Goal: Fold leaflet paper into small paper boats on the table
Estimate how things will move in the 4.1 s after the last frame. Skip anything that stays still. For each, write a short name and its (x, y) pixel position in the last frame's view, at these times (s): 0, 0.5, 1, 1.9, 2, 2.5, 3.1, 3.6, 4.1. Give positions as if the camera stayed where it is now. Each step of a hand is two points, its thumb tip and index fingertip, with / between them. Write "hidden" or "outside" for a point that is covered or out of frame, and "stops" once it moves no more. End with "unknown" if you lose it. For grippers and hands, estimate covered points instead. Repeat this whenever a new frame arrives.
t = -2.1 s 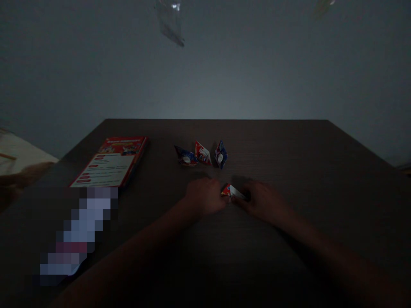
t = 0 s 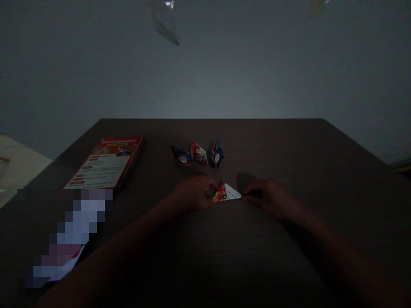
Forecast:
red and white folded leaflet paper: (226, 193) (225, 190) (226, 188) (225, 188) (224, 188) (223, 189) (223, 189) (222, 189) (225, 209)
left hand: (210, 203)/(218, 192) (228, 199)/(217, 190) (218, 189)/(221, 182) (237, 195)/(235, 193) (237, 195)/(236, 193) (237, 194)/(235, 195) (238, 195)/(235, 197) (238, 194)/(236, 197) (236, 202)/(232, 208)
right hand: (246, 198)/(243, 198) (243, 193)/(241, 197) (239, 191)/(240, 198) (247, 193)/(239, 193) (247, 193)/(240, 195) (243, 192)/(241, 196) (242, 192)/(244, 199) stops

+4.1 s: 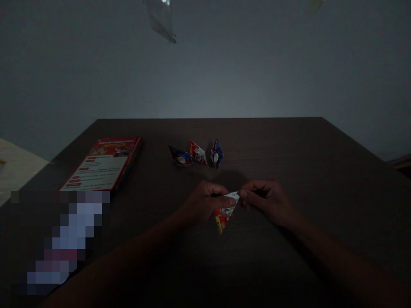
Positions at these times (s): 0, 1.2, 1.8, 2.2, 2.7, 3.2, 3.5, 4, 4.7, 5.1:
red and white folded leaflet paper: (225, 210) (236, 218) (233, 210) (241, 203) (241, 200) (240, 202) (237, 202) (233, 209) (232, 208) (228, 201)
left hand: (236, 203)/(232, 208) (239, 196)/(233, 214) (235, 191)/(229, 207) (235, 194)/(228, 209) (235, 192)/(231, 209) (235, 194)/(233, 207) (231, 220)/(239, 182) (230, 221)/(235, 188) (227, 221)/(232, 187) (222, 212)/(225, 183)
right hand: (240, 194)/(241, 201) (242, 195)/(246, 212) (237, 204)/(248, 220) (246, 196)/(252, 213) (243, 195)/(247, 214) (241, 197)/(249, 215) (237, 200)/(249, 214) (237, 205)/(240, 217) (235, 204)/(239, 212) (235, 209)/(229, 211)

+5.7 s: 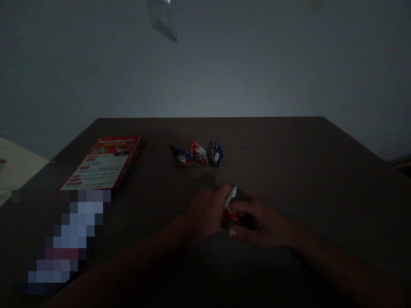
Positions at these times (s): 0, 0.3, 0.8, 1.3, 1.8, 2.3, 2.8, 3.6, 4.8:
red and white folded leaflet paper: (230, 206) (230, 206) (230, 201) (231, 201) (230, 202) (233, 199) (236, 198) (236, 193) (231, 186)
left hand: (232, 216)/(230, 199) (229, 212)/(231, 197) (232, 215)/(234, 187) (234, 212)/(230, 201) (235, 216)/(232, 205) (239, 219)/(237, 187) (235, 218)/(237, 208) (233, 205)/(230, 204) (234, 200)/(231, 178)
right hand: (230, 236)/(229, 227) (229, 237)/(226, 225) (232, 228)/(231, 220) (234, 233)/(233, 218) (233, 232)/(228, 218) (235, 228)/(229, 214) (237, 226)/(235, 212) (242, 206)/(242, 197) (238, 203)/(236, 181)

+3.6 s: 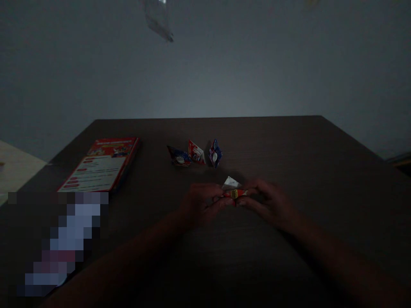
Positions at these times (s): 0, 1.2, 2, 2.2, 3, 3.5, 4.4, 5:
red and white folded leaflet paper: (234, 191) (228, 184) (231, 197) (232, 197) (228, 194) (228, 197) (223, 194) (222, 195)
left hand: (231, 202)/(228, 202) (232, 197)/(228, 176) (231, 210)/(237, 193) (233, 209)/(237, 193) (240, 205)/(239, 199) (236, 198)/(234, 204) (233, 196)/(230, 202) (233, 197)/(225, 204)
right hand: (239, 203)/(240, 194) (235, 200)/(233, 179) (235, 216)/(226, 212) (235, 215)/(223, 207) (240, 195)/(234, 185) (242, 189)/(240, 198) (238, 192)/(236, 197) (237, 195)/(237, 200)

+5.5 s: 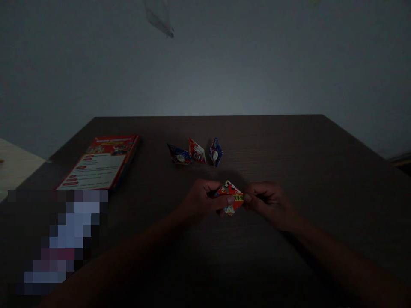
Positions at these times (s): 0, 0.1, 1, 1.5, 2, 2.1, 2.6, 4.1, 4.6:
red and white folded leaflet paper: (230, 198) (229, 198) (228, 197) (231, 194) (228, 191) (229, 192) (226, 207) (230, 196) (234, 188)
left hand: (237, 200)/(233, 203) (236, 199)/(233, 201) (239, 199)/(235, 204) (230, 193)/(226, 199) (227, 189)/(224, 198) (229, 190)/(225, 198) (234, 200)/(232, 205) (228, 184)/(232, 193) (223, 199)/(233, 179)
right hand: (243, 197)/(250, 210) (242, 197)/(251, 210) (239, 197)/(247, 210) (241, 193)/(251, 207) (239, 189)/(248, 205) (239, 189)/(247, 205) (234, 207)/(251, 213) (238, 192)/(249, 207) (243, 183)/(251, 198)

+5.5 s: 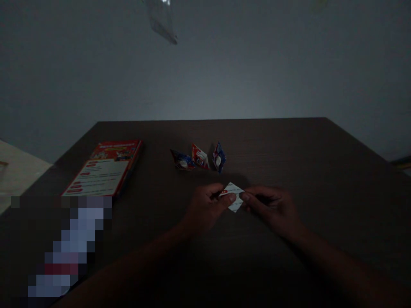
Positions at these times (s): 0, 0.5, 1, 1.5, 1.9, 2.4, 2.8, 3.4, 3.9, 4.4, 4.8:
red and white folded leaflet paper: (232, 198) (232, 207) (234, 207) (235, 201) (237, 197) (238, 196) (238, 198) (235, 203) (235, 201) (234, 198) (234, 198)
left hand: (237, 197)/(233, 203) (236, 197)/(237, 204) (235, 194)/(236, 203) (233, 191)/(235, 201) (231, 189)/(233, 202) (234, 193)/(230, 211) (234, 194)/(236, 213) (235, 192)/(229, 208) (232, 187)/(227, 205) (242, 207)/(236, 220) (243, 206)/(235, 221)

